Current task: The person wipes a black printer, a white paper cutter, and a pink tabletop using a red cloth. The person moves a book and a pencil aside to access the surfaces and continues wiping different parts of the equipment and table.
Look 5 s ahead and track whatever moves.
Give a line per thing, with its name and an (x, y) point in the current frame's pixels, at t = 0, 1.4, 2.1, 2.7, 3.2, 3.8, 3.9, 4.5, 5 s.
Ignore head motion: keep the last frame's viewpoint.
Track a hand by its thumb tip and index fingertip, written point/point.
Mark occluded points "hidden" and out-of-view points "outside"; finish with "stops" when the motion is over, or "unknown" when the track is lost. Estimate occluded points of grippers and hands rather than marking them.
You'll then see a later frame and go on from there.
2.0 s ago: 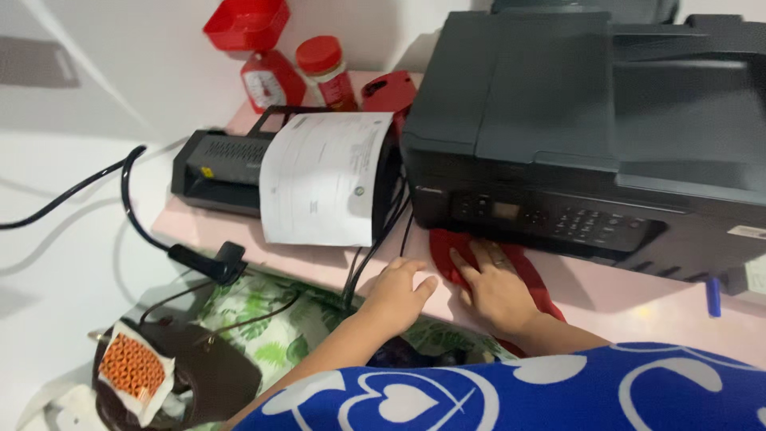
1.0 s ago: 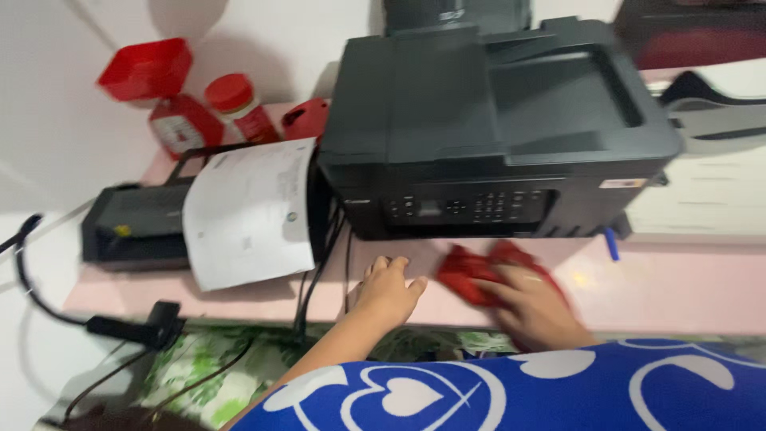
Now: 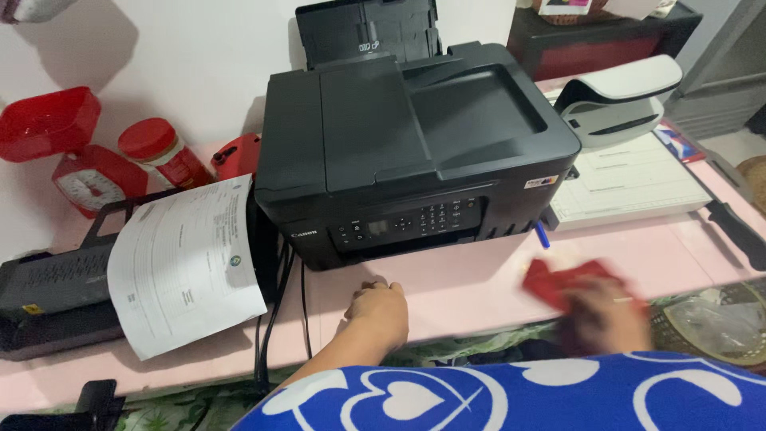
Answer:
red cloth: (574, 287) (634, 233) (634, 233) (607, 196) (500, 251) (499, 255) (500, 256) (501, 278) (497, 286)
blue pen: (541, 233) (547, 225) hidden hidden hidden hidden (546, 214) (605, 220) (580, 253)
orange pencil: hidden hidden hidden hidden (544, 210) (565, 207) (568, 206) (592, 203) (569, 243)
left hand: (390, 333)/(383, 290) (436, 329)/(417, 320) (435, 321)/(414, 314) (439, 315)/(415, 316) (477, 309)/(467, 252) (474, 320)/(476, 269) (474, 319)/(477, 268) (470, 326)/(473, 272) (467, 329)/(470, 276)
right hand: (576, 303)/(564, 289) (533, 233)/(549, 237) (554, 190)/(570, 165) (564, 187)/(590, 174) (543, 224)/(546, 226) (553, 212)/(551, 212) (548, 222)/(554, 209) (588, 225)/(590, 237) (557, 228)/(546, 253)

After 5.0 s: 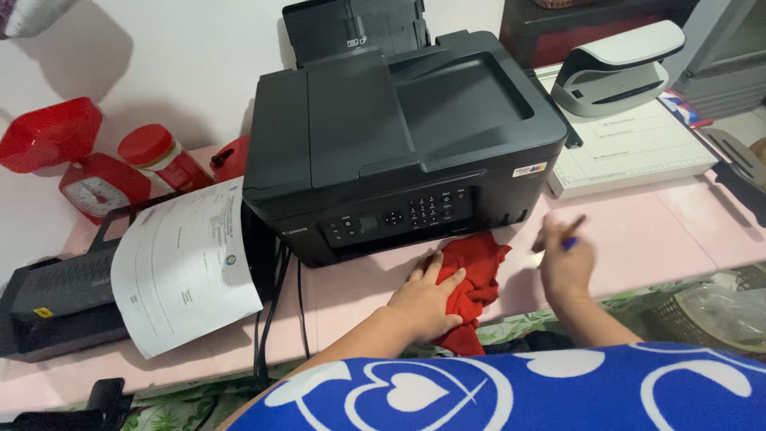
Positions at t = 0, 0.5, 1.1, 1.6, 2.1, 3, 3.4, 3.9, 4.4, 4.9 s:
red cloth: (470, 281) (480, 275) (505, 247) (674, 95) outside hidden hidden (586, 207) (570, 285) (558, 352)
blue pen: (569, 243) (642, 218) (640, 232) hidden hidden hidden (631, 218) stops
orange pencil: (565, 232) (647, 198) (679, 206) (679, 220) stops
left hand: (459, 323)/(462, 269) (465, 320)/(461, 269) (479, 266)/(452, 248) (536, 220)/(533, 225) (467, 272)/(460, 253) (459, 278)/(459, 252) (455, 290)/(462, 253) (454, 315)/(455, 264) (449, 324)/(449, 283) (412, 294)/(419, 265)
right hand: (548, 218)/(538, 243) (636, 237)/(643, 235) (616, 221)/(650, 200) (605, 185)/(592, 183) (510, 31)/(510, 9) (495, 153)/(490, 138) (520, 176)/(517, 156) (551, 227)/(547, 203) (528, 291)/(532, 272) (564, 256)/(540, 241)

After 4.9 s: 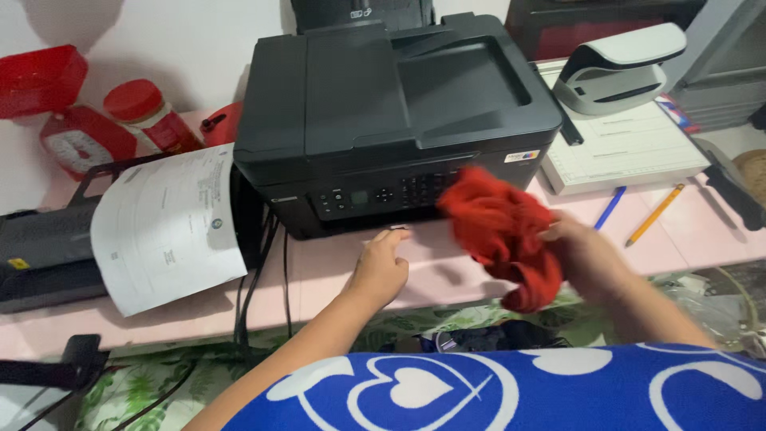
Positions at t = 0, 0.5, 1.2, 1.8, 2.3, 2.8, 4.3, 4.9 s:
red cloth: (505, 233) (424, 250) (517, 229) (563, 244) (536, 47) hidden (475, 254) (487, 256)
left hand: (397, 259)/(407, 233) (377, 273)/(385, 252) (411, 259)/(420, 246) (433, 271)/(438, 250) (459, 278)/(464, 227) (448, 278)/(459, 233) (437, 292)/(450, 243) (445, 293)/(456, 244)
right hand: (545, 231)/(525, 218) (426, 290)/(421, 262) (477, 262)/(501, 224) (571, 244)/(569, 234) (538, 60)/(538, 54) (502, 110)/(500, 101) (474, 288)/(465, 251) (489, 285)/(473, 252)

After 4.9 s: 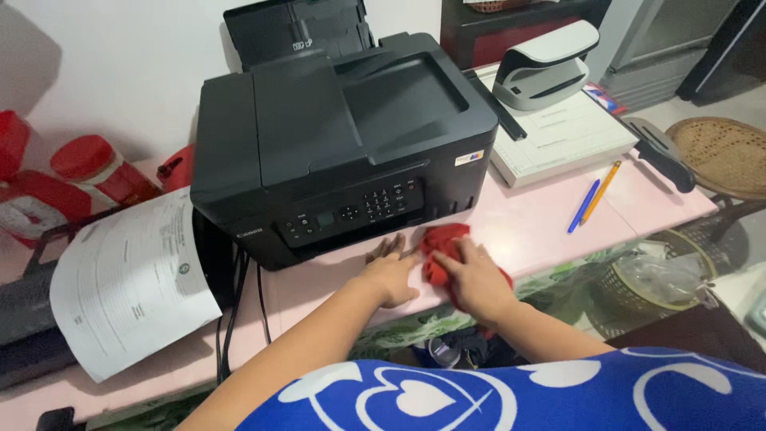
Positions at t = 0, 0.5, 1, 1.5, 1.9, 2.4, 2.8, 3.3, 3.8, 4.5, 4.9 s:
red cloth: (449, 254) (464, 239) (490, 238) (536, 207) (564, 186) (608, 130) (539, 150) (599, 128) (610, 143) (631, 173) (633, 180)
blue pen: (583, 206) (583, 206) (583, 206) (583, 206) (586, 181) (505, 215) (434, 223) (456, 212) stops
orange pencil: (601, 193) (601, 193) (601, 193) (601, 193) (597, 174) (519, 218) (439, 228) stops
white paper cutter: (551, 126) (551, 126) (551, 126) (551, 126) (551, 126) (551, 126) (551, 126) (551, 126) (559, 111) (590, 128) (589, 134)
left hand: (415, 296)/(419, 248) (416, 261)/(407, 262) (454, 239)/(412, 248) (546, 264)/(537, 265) (567, 233)/(563, 233) (485, 241)/(486, 239) (405, 256)/(412, 249) (496, 234)/(500, 225) (526, 168)/(506, 170) (536, 201)/(520, 203) (524, 224)/(512, 221)
right hand: (455, 281)/(436, 253) (481, 273)/(457, 241) (501, 257)/(475, 232) (514, 186)/(494, 177) (541, 166)/(525, 146) (609, 97)/(600, 84) (531, 179)/(534, 147) (598, 133)/(598, 109) (601, 121)/(618, 101) (626, 158)/(641, 135) (627, 165)/(643, 138)

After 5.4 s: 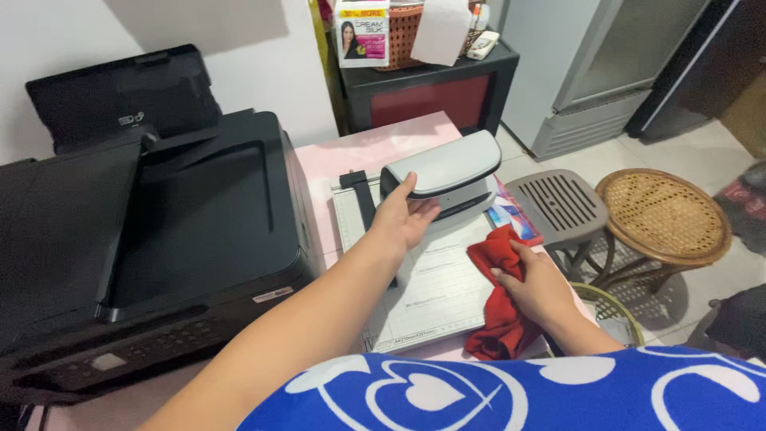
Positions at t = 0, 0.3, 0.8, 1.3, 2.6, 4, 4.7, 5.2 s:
red cloth: (503, 291) (507, 293) (474, 216) (445, 241) (379, 299) (527, 238) (368, 276) (506, 353)
white and black money detector: (440, 182) (445, 201) (428, 291) (411, 299) (461, 297) (395, 319) (378, 316) (426, 347)
left hand: (412, 177)/(420, 188) (417, 194)/(423, 190) (394, 301)/(400, 295) (380, 305)/(390, 295) (443, 342)/(440, 294) (392, 397)/(396, 344) (390, 367)/(382, 304) (374, 386)/(372, 381)
right hand: (497, 272)/(515, 241) (509, 271)/(517, 243) (469, 226)/(464, 194) (447, 241)/(447, 223) (398, 314)/(379, 281) (568, 195)/(550, 197) (404, 322)/(402, 262) (474, 284)/(456, 278)

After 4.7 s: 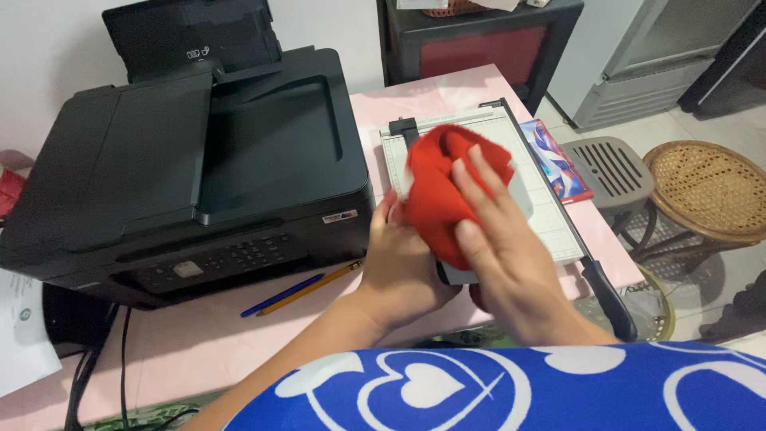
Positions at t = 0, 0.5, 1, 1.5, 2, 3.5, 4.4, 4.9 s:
red cloth: (449, 192) (564, 284) (551, 271) (562, 234) (489, 264) (528, 235) (523, 217) (509, 255)
white and black money detector: (469, 215) (498, 261) (491, 214) (461, 209) (466, 221) (476, 210) (453, 217) (484, 185)
left hand: (469, 270)/(467, 212) (457, 282)/(452, 282) (399, 266)/(423, 188) (403, 233)/(416, 219) (428, 222)/(429, 212) (431, 210)/(438, 206) (424, 240)/(429, 235) (451, 217)/(425, 192)
right hand: (483, 233)/(482, 181) (539, 217)/(517, 215) (552, 216)/(540, 201) (538, 204)/(543, 189) (471, 236)/(486, 238) (533, 263)/(519, 227) (526, 238)/(519, 217) (590, 164)/(558, 164)

